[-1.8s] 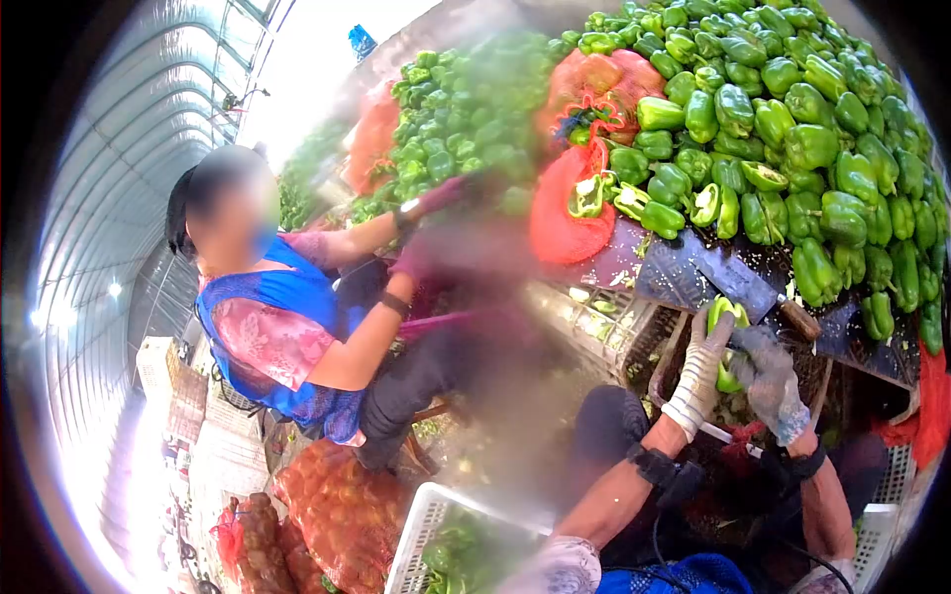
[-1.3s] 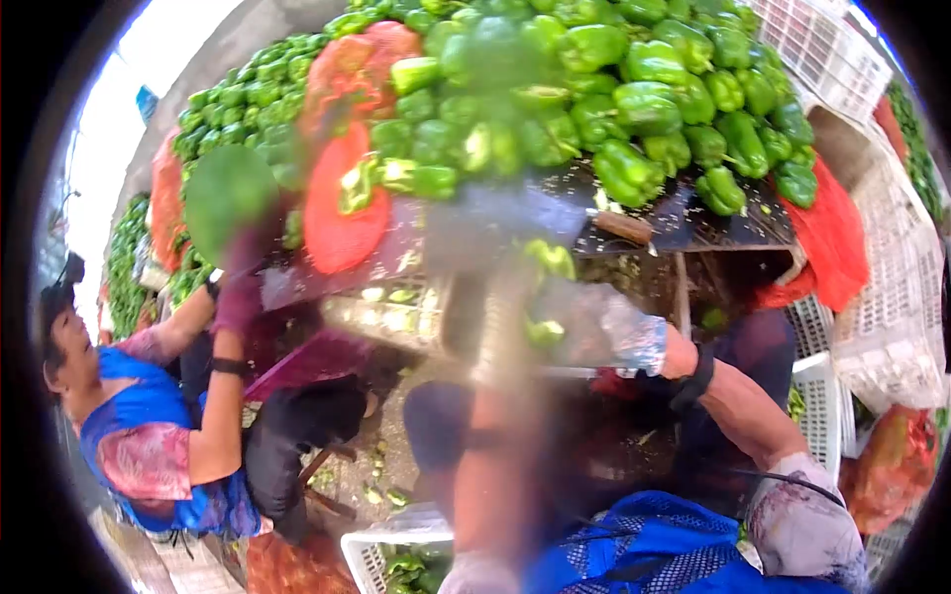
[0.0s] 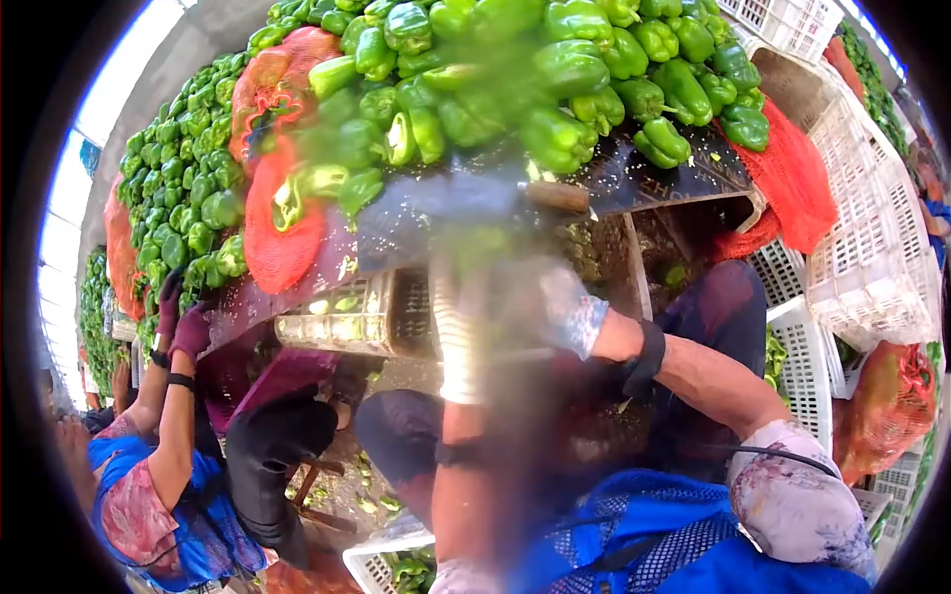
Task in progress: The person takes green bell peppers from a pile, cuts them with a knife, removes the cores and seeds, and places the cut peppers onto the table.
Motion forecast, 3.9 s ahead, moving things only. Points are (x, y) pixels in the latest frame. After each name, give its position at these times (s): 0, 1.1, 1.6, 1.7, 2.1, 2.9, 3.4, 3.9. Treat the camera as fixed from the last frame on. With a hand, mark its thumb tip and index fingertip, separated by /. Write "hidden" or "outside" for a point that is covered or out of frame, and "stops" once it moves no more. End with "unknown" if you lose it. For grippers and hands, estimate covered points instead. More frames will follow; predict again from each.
small green pepper piece: hidden hidden hidden hidden (522, 292) (491, 204) (489, 255) (795, 317)
left hand: (479, 261)/(465, 230) (523, 268)/(495, 227) (425, 265)/(452, 232) (423, 265)/(446, 230) (442, 252)/(440, 224) (415, 251)/(445, 214) (436, 266)/(480, 245) (571, 386)/(572, 389)
right hand: (492, 301)/(498, 294) (517, 274)/(509, 267) (551, 228)/(538, 200) (544, 246)/(526, 217) (525, 275)/(493, 234) (520, 235)/(481, 171) (514, 288)/(477, 200) (793, 333)/(805, 301)

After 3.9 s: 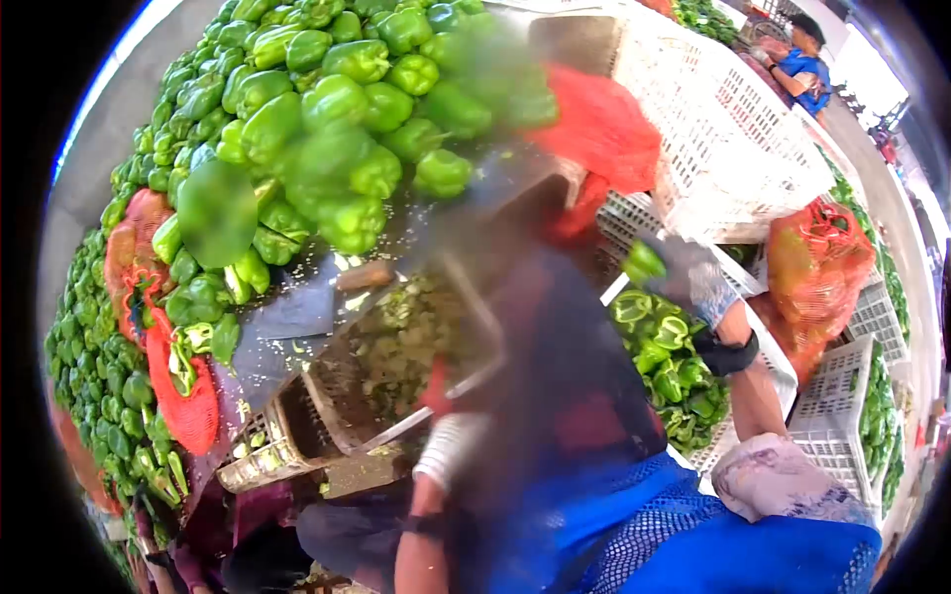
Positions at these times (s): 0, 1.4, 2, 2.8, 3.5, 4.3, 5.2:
cleaver with wooden handle: (309, 307) (309, 307) (315, 308) (291, 309) (313, 290) (334, 282) (338, 294)
green bell pepper: hidden (366, 296) (254, 327) (271, 321) (274, 312) (204, 291) hidden
hollow green pepper half: hidden hidden hidden hidden hidden (252, 259) (239, 280)
left hand: (469, 426)/(474, 429) (410, 344)/(414, 317) (226, 340)/(234, 338) (252, 322)/(246, 314) (259, 327)/(246, 323) (238, 321)/(214, 309) (238, 317)/(229, 288)
right hand: (649, 279)/(648, 242) (372, 309)/(344, 257) (360, 302)/(362, 293) (300, 326)/(294, 318) (309, 323)/(303, 318) (361, 293)/(349, 276) (382, 288)/(383, 280)

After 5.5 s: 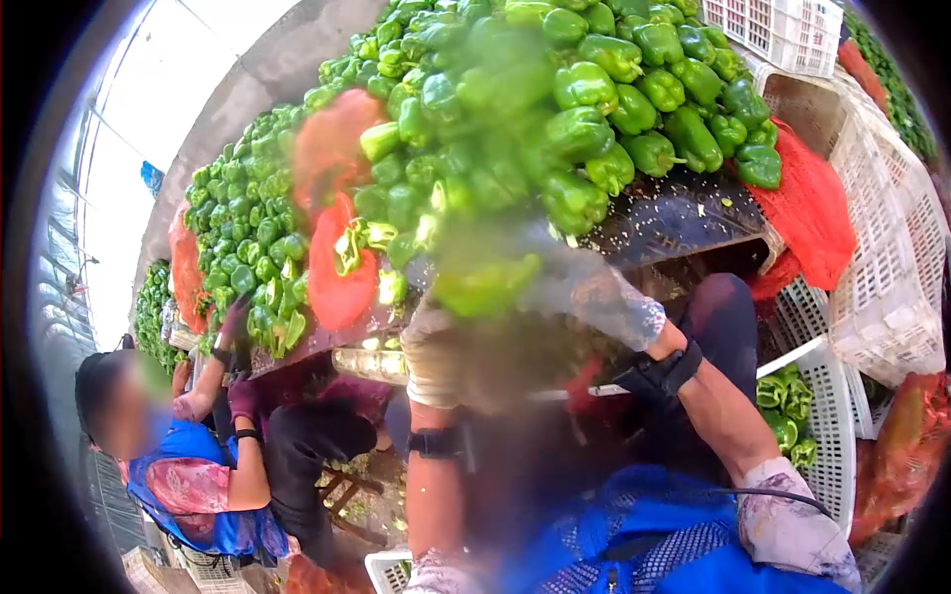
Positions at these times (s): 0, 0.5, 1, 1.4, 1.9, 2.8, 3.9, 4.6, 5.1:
cleaver with wooden handle: (538, 252) (538, 252) (538, 252) (538, 252) (538, 252) (538, 252) (673, 163) (563, 243) (548, 244)
hollow green pepper half: (484, 285) (458, 334) (503, 352) (507, 344) (509, 339) (329, 481) hidden hidden hidden
large green bell pepper: (574, 202) (574, 202) (574, 202) (574, 202) (574, 202) (574, 202) (568, 187) (499, 236) (502, 239)
left hand: (450, 311)/(458, 264) (411, 337)/(446, 301) (510, 343)/(505, 312) (480, 321)/(497, 310) (473, 318)/(492, 302) (316, 484)/(304, 461) (610, 205)/(569, 169) (529, 267)/(480, 227) (520, 265)/(483, 233)
right hand: (525, 295)/(514, 243) (501, 362)/(481, 319) (518, 378)/(510, 364) (511, 353)/(510, 355) (533, 332)/(540, 329) (564, 316)/(552, 300) (690, 265)/(710, 212) (596, 294)/(572, 238) (555, 273)/(534, 250)

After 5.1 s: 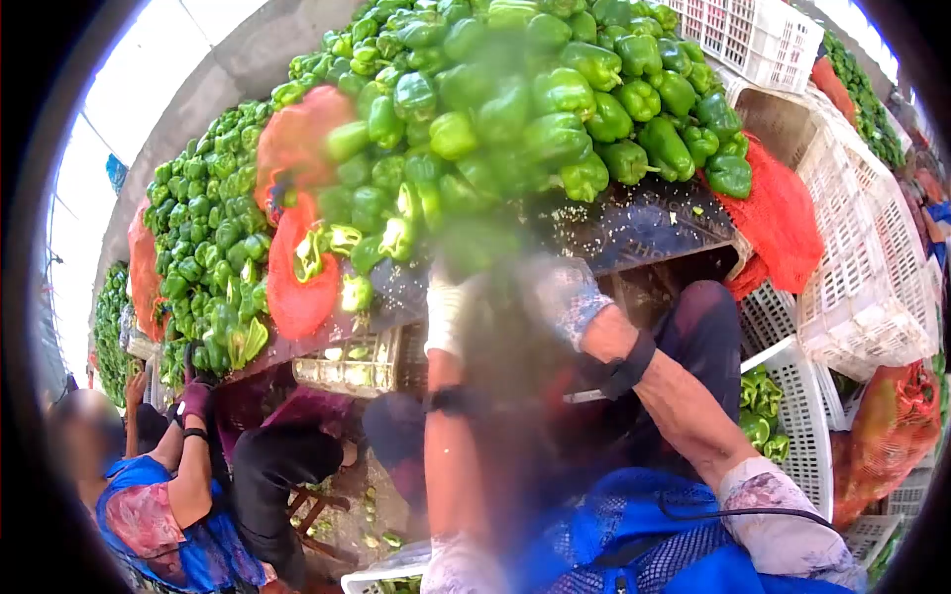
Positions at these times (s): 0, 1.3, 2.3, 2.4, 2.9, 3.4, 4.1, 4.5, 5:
cleaver with wooden handle: (520, 249) (482, 203) (511, 189) (514, 180) (505, 174) (534, 187) (532, 154) stops
large green bell pepper: (478, 242) (319, 243) (316, 269) stops
light green bell pepper: (452, 135) (452, 135) (452, 135) (452, 135) (452, 135) (452, 135) (452, 135) (452, 135) (463, 164)
left hand: (496, 270)/(457, 237) (331, 253)/(315, 245) (446, 206)/(438, 173) (450, 206)/(442, 175) (369, 186)/(359, 164) (448, 184)/(436, 164) (391, 165)/(364, 152) (449, 161)/(426, 128) (491, 183)/(443, 149)
right hand: (533, 279)/(510, 254) (516, 250)/(504, 212) (542, 241)/(530, 193) (551, 237)/(538, 189) (552, 235)/(539, 181) (566, 230)/(555, 183) (572, 221)/(567, 169) (569, 213)/(566, 165) (577, 216)/(577, 165)

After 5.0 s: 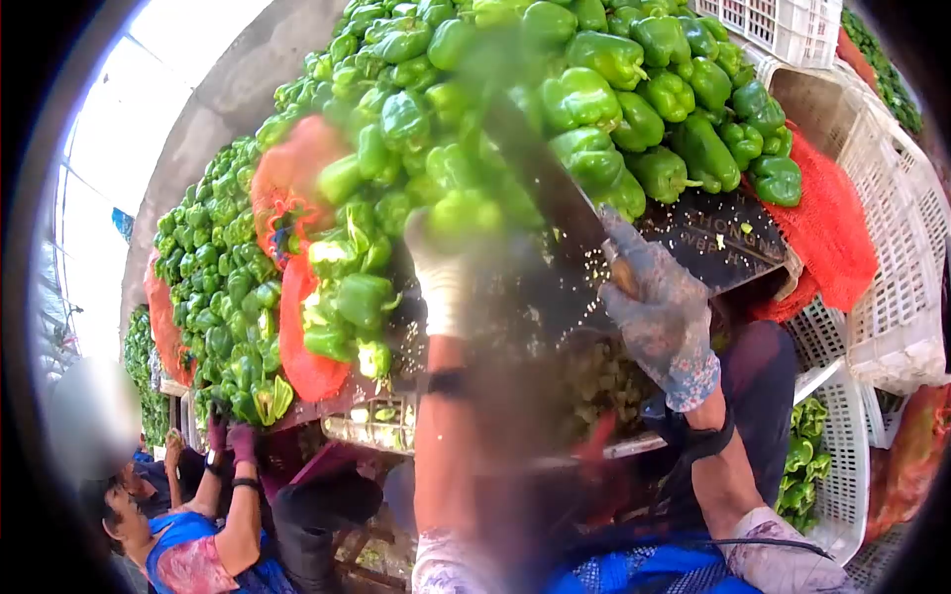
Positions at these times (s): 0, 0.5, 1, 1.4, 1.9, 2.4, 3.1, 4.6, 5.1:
cleaver with wooden handle: (554, 186) (521, 328) (514, 321) (536, 321) (399, 269) (522, 247) (513, 288) (567, 243) (575, 244)
light green bell pepper: (465, 220) (461, 309) (468, 298) (475, 292) (319, 236) (318, 228) stops
green bell pepper: hidden (484, 240) (484, 240) (484, 240) (484, 240) (495, 242) (481, 255) (432, 290) (432, 290)
left hand: (504, 234)/(441, 196) (480, 332)/(441, 301) (477, 331)/(438, 301) (479, 311)/(434, 290) (308, 249)/(286, 257) (483, 243)/(478, 237) (474, 251)/(461, 249) (425, 143)/(385, 134) (382, 131)/(393, 131)
right hand: (616, 289)/(612, 223) (561, 370)/(543, 343) (530, 354)/(507, 324) (611, 398)/(580, 347) (512, 332)/(483, 306) (583, 303)/(554, 243) (551, 323)/(531, 293) (636, 301)/(606, 244) (646, 308)/(620, 254)

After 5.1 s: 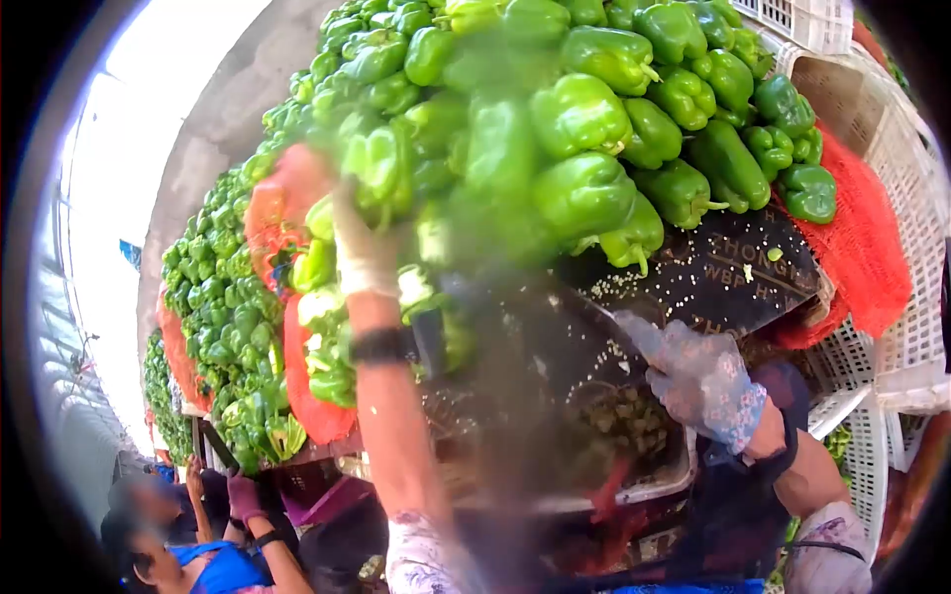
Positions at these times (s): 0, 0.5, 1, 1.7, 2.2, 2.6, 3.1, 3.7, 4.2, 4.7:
cleaver with wooden handle: (580, 301) (591, 369) (563, 386) (634, 398) (567, 402) (399, 378) (669, 239) (599, 404) (544, 379) (562, 408)
glossy green bell pepper: (379, 171) (526, 336) (515, 333) (549, 337) (491, 347) (324, 306) (353, 300) stops
green bell pepper: hidden hidden hidden hidden hidden (424, 278) (489, 140) (540, 372) (524, 392) (440, 409)
left hand: (350, 178)/(367, 171) (508, 349)/(496, 343) (499, 347)/(491, 351) (474, 376)/(495, 364) (495, 367)/(444, 343) (348, 331)/(294, 318) (543, 159)/(474, 135) (495, 362)/(499, 360) (495, 380)/(501, 374) (424, 349)/(428, 312)
right hand: (661, 372)/(633, 314) (647, 424)/(631, 369) (585, 436)/(567, 404) (679, 448)/(663, 403) (625, 465)/(607, 420) (496, 429)/(446, 391) (708, 386)/(737, 319) (636, 460)/(632, 414) (600, 433)/(582, 402) (614, 453)/(592, 425)

